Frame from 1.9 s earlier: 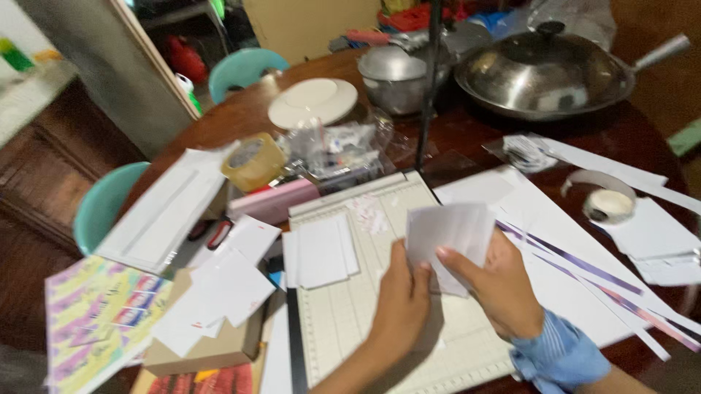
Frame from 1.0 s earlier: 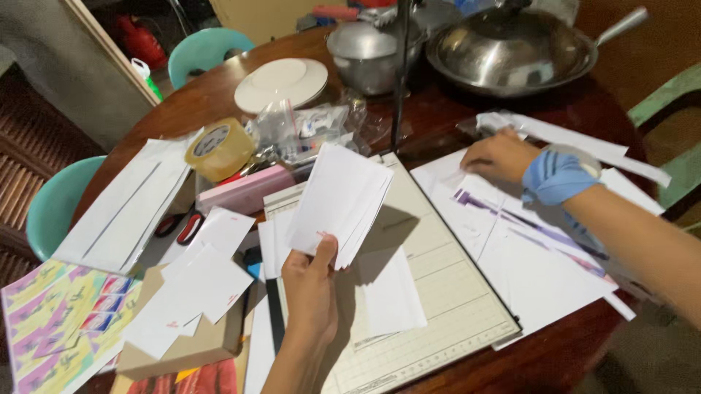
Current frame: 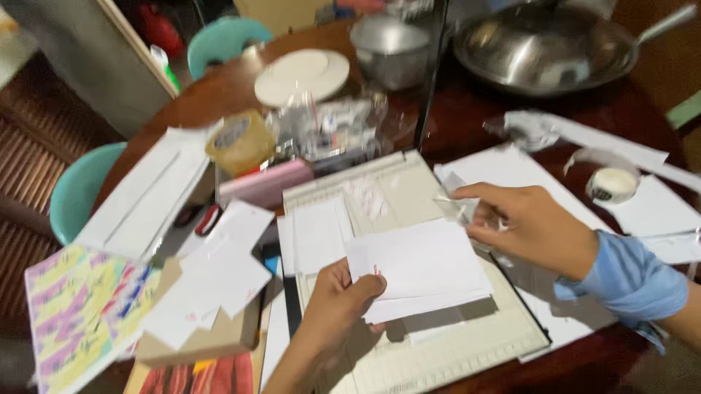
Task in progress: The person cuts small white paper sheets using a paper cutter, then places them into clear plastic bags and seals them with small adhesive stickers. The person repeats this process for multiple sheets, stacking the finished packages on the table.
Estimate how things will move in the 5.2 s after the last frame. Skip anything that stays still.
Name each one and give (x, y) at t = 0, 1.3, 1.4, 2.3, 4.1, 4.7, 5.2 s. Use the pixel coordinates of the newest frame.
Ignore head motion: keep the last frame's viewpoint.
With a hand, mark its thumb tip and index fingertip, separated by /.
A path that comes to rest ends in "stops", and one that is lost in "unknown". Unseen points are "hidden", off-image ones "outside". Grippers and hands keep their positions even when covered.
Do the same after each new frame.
stack of white cards: (418, 270) (386, 299) (387, 299) (418, 294) (327, 262) (397, 250) (398, 256)
clear plastic bag: (473, 221) (453, 273) (477, 275) (477, 275) hidden (531, 279) (518, 290)
left hand: (381, 280)/(387, 276) (354, 302)/(356, 311) (355, 299)/(358, 308) (384, 290)/(387, 293) (277, 281)/(277, 280) (354, 271)/(359, 255) (363, 266)/(366, 265)
right hand: (467, 234)/(453, 194) (467, 293)/(437, 226) (460, 265)/(434, 214) (484, 267)/(465, 228) unknown

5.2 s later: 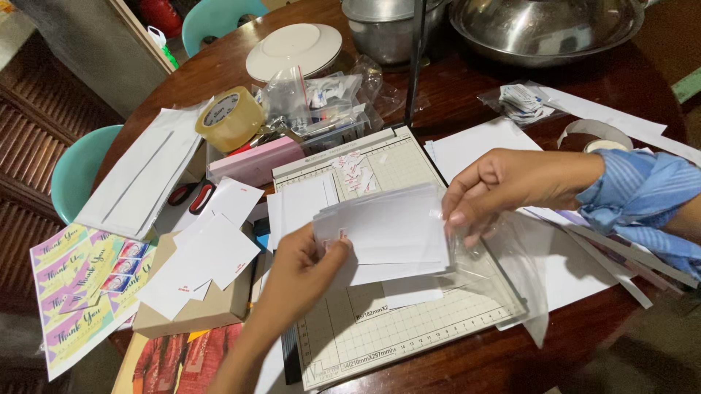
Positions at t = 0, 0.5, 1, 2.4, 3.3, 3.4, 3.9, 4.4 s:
stack of white cards: (383, 233) (387, 236) (391, 240) (424, 228) (412, 159) (410, 151) (436, 150) (470, 113)
clear plastic bag: (498, 263) (502, 262) (511, 282) (487, 235) (419, 158) (416, 150) (434, 147) (469, 113)
left hand: (347, 243)/(352, 242) (342, 236)/(341, 241) (346, 228)/(349, 231) (397, 238)/(398, 225) (361, 185)/(346, 169) (367, 185)/(351, 170) (400, 197)/(393, 193) (411, 320)/(413, 294)
right hand: (452, 220)/(446, 222) (452, 214)/(437, 211) (465, 228)/(432, 210) (446, 193)/(410, 175) (488, 141)/(434, 154) (479, 149)/(438, 154) (425, 172)/(411, 173) (482, 125)/(487, 105)

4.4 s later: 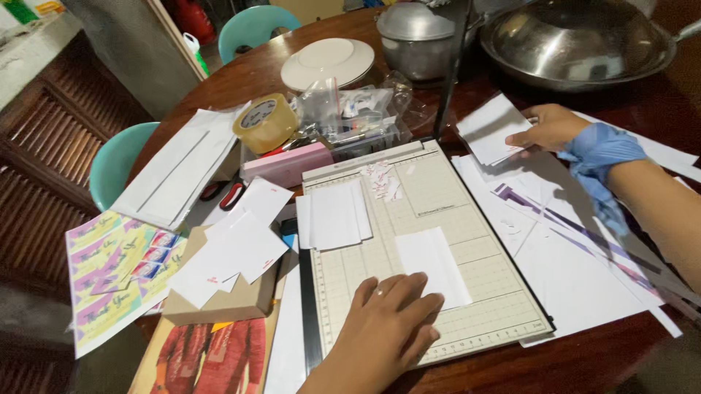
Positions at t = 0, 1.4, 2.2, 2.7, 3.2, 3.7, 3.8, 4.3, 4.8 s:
stack of white cards: (495, 129) (488, 143) stops
clear plastic bag: (493, 129) (491, 147) stops
small red-and-white sticker: hidden (411, 188) (410, 187) (409, 196) (410, 193) (411, 189) (415, 197) (497, 194) (564, 238)
left hand: (431, 331)/(435, 305) (405, 191)/(414, 185) (403, 188)/(408, 190) (402, 195)/(408, 196) (401, 190)/(409, 192) (407, 196)/(411, 196) (410, 195)/(413, 196) (494, 204)/(491, 202) (563, 231)/(566, 241)
right hand: (506, 142)/(512, 123) (414, 190)/(416, 150) (420, 196)/(424, 150) (421, 197)/(425, 147) (424, 193)/(427, 146) (424, 191)/(424, 148) (438, 179)/(437, 142) (598, 182)/(581, 161) (579, 232)/(541, 181)

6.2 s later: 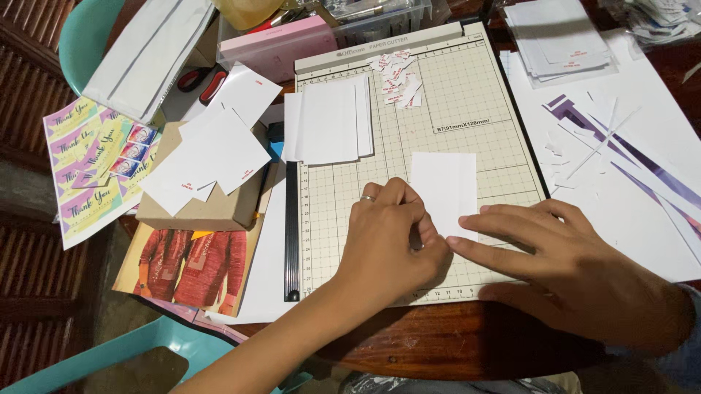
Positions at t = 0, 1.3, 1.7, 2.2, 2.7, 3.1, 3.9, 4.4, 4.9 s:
white paper card: (444, 197) outside outside (566, 20) stops
white paper card: (331, 120) (333, 128) (435, 210) (443, 217) stops
small red-and-white sticker: (444, 240) hidden hidden (572, 45) stops
small red-and-white sticker: hidden hidden hidden hidden (420, 113) (453, 125) (462, 133) (462, 147) (462, 136)
left hand: (434, 244)/(421, 249) (337, 170)/(343, 155) (435, 255)/(434, 240) (397, 199)/(401, 185) (401, 176)/(408, 171) (445, 122)/(445, 135) (456, 133)/(462, 137) (451, 143)/(460, 150) (451, 144)/(462, 147)
right hand: (487, 299)/(454, 247) (636, 5)/outside (510, 75)/(506, 57) (425, 104)/(429, 103) (426, 103)/(428, 103) (471, 107)/(458, 125) (478, 150)/(473, 134) (468, 161)/(465, 143) (474, 151)/(472, 135)

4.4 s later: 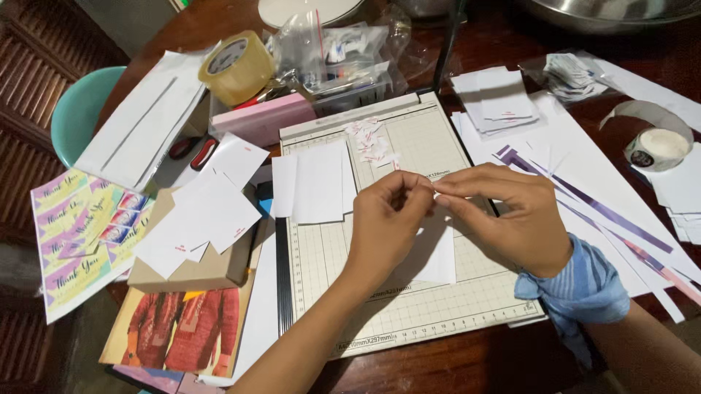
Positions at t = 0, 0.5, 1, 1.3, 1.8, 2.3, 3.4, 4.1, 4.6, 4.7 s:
white paper card: (432, 250) (432, 250) (432, 250) (432, 250) (432, 250) (432, 250) (432, 250) (422, 224) (430, 217) (425, 217)
small red-and-white sticker: (436, 194) (436, 184) (434, 188) (432, 185) (445, 214) (465, 217) (430, 268) stops
left hand: (427, 191)/(434, 197) (427, 191)/(436, 194) (426, 192)/(434, 194) (426, 194)/(434, 198) (440, 210)/(440, 213) (460, 224)/(452, 218) (417, 263)/(404, 274) (418, 266)/(405, 276) (416, 258)/(403, 256) (433, 286)/(425, 252)
right hand: (443, 205)/(438, 190) (446, 197)/(443, 183) (443, 201)/(438, 189) (443, 205)/(437, 188) (484, 198)/(475, 194) (475, 216)/(470, 216) (505, 147)/(500, 113) (469, 298)/(441, 271) (470, 304)/(438, 267) (472, 305)/(437, 267)

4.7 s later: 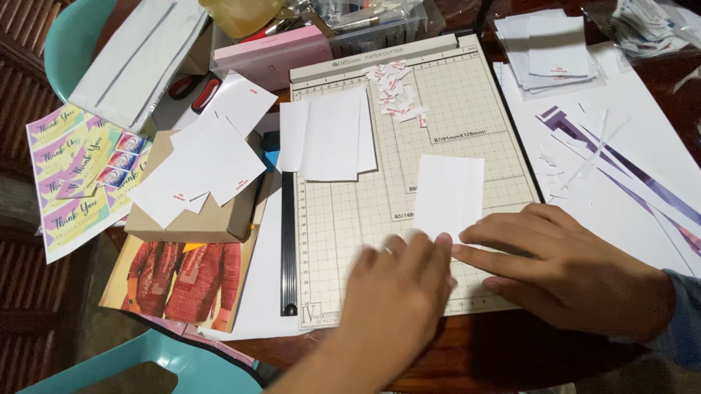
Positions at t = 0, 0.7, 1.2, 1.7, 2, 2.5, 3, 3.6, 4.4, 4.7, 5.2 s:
white paper card: (449, 197) (483, 261) outside (545, 44) (552, 43) stops
white paper card: (333, 137) (333, 137) (314, 138) (312, 124) (454, 214) (458, 224) stops
small red-and-white sticker: (447, 245) hidden hidden hidden hidden hidden hidden (557, 54) stops
small red-and-white sticker: (423, 120) (423, 120) (423, 120) (423, 120) (409, 138) (375, 189) (472, 107) (453, 87) (445, 103) (447, 95) (446, 107)
left hand: (449, 272)/(443, 233) (314, 191)/(316, 168) (307, 177)/(301, 170) (315, 169)/(316, 161) (458, 275)/(450, 265) (380, 168)/(395, 177) (442, 128)/(445, 142) (445, 127)/(452, 132) (438, 139)/(451, 140) (439, 139)/(452, 139) (438, 144)/(449, 144)
right hand: (490, 292)/(454, 248) (538, 296)/(510, 276) outside (536, 81)/(533, 72) (426, 140)/(429, 132) (420, 193)/(407, 164) (463, 127)/(450, 113) (465, 133)/(456, 119) (465, 148)/(456, 132) (469, 146)/(458, 131) (464, 152)/(455, 134)

